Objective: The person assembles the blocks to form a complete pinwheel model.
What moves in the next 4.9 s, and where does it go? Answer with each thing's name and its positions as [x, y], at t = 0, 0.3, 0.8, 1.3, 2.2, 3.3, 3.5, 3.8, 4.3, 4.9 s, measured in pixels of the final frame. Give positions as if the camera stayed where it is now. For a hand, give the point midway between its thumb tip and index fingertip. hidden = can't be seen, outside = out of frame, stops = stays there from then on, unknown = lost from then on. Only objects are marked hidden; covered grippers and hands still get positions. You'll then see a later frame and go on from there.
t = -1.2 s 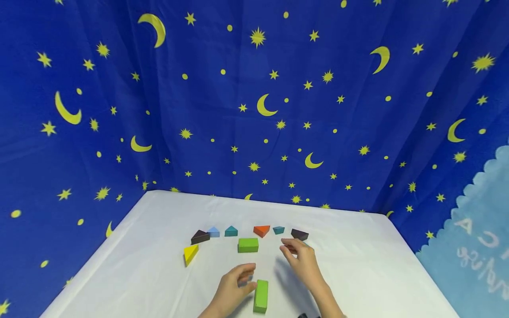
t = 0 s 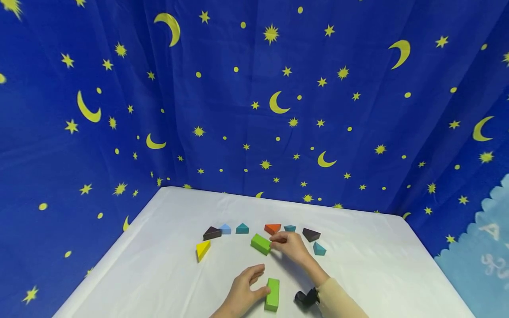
green rectangular block: [262, 244] [262, 244] [262, 246] [269, 248] [275, 259] [275, 267] stops
right hand: [268, 242] [266, 235] [258, 237] [266, 239] [276, 251] [274, 259] [274, 259] [288, 244] [323, 235] [320, 239]

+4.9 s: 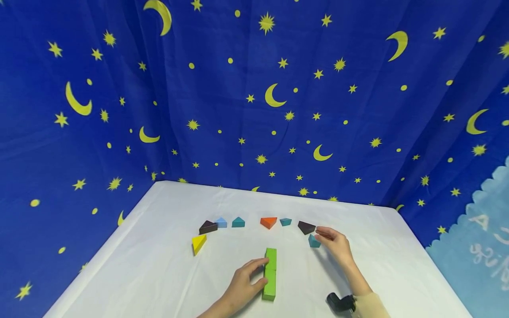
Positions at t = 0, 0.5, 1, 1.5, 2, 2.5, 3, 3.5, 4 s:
small teal triangular block: [314, 241] [313, 241] [312, 241] [310, 239] [294, 228] [280, 229] [274, 238] [274, 240] [269, 243]
right hand: [315, 232] [313, 236] [311, 238] [309, 235] [293, 225] [278, 227] [272, 236] [274, 235] [270, 240]

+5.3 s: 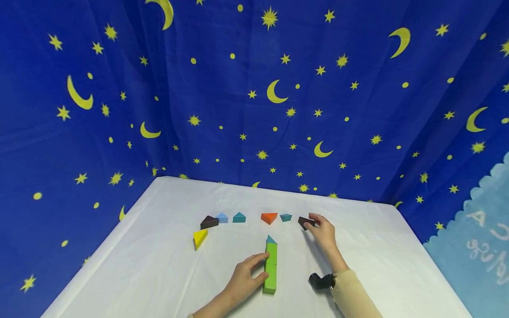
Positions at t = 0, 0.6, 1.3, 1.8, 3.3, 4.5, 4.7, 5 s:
dark brown triangular block: [305, 223] [301, 224] [283, 229] [281, 234] [277, 238] stops
right hand: [306, 219] [302, 221] [284, 225] [281, 231] [279, 234] [291, 213] [289, 214] [287, 215]

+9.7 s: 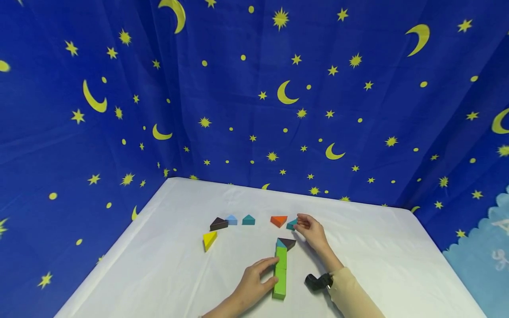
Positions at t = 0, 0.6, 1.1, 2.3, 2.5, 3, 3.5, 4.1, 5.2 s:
small teal triangular block: [292, 224] [285, 229] [284, 233] stops
right hand: [294, 221] [287, 225] [285, 228] [283, 231] [282, 232] [283, 232] [284, 232] [288, 227] [282, 265]

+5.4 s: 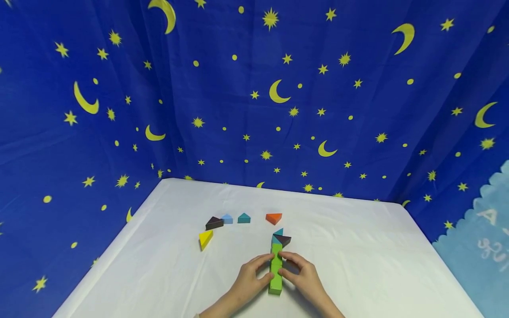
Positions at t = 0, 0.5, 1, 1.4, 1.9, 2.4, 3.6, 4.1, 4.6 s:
orange triangular block: [274, 218] [274, 218] [274, 218] [276, 217] [276, 219] [277, 221] [278, 225] stops
left hand: [273, 264] [271, 243] [275, 209] [277, 215] [278, 217] [278, 218] [275, 221] [276, 223] [255, 205]

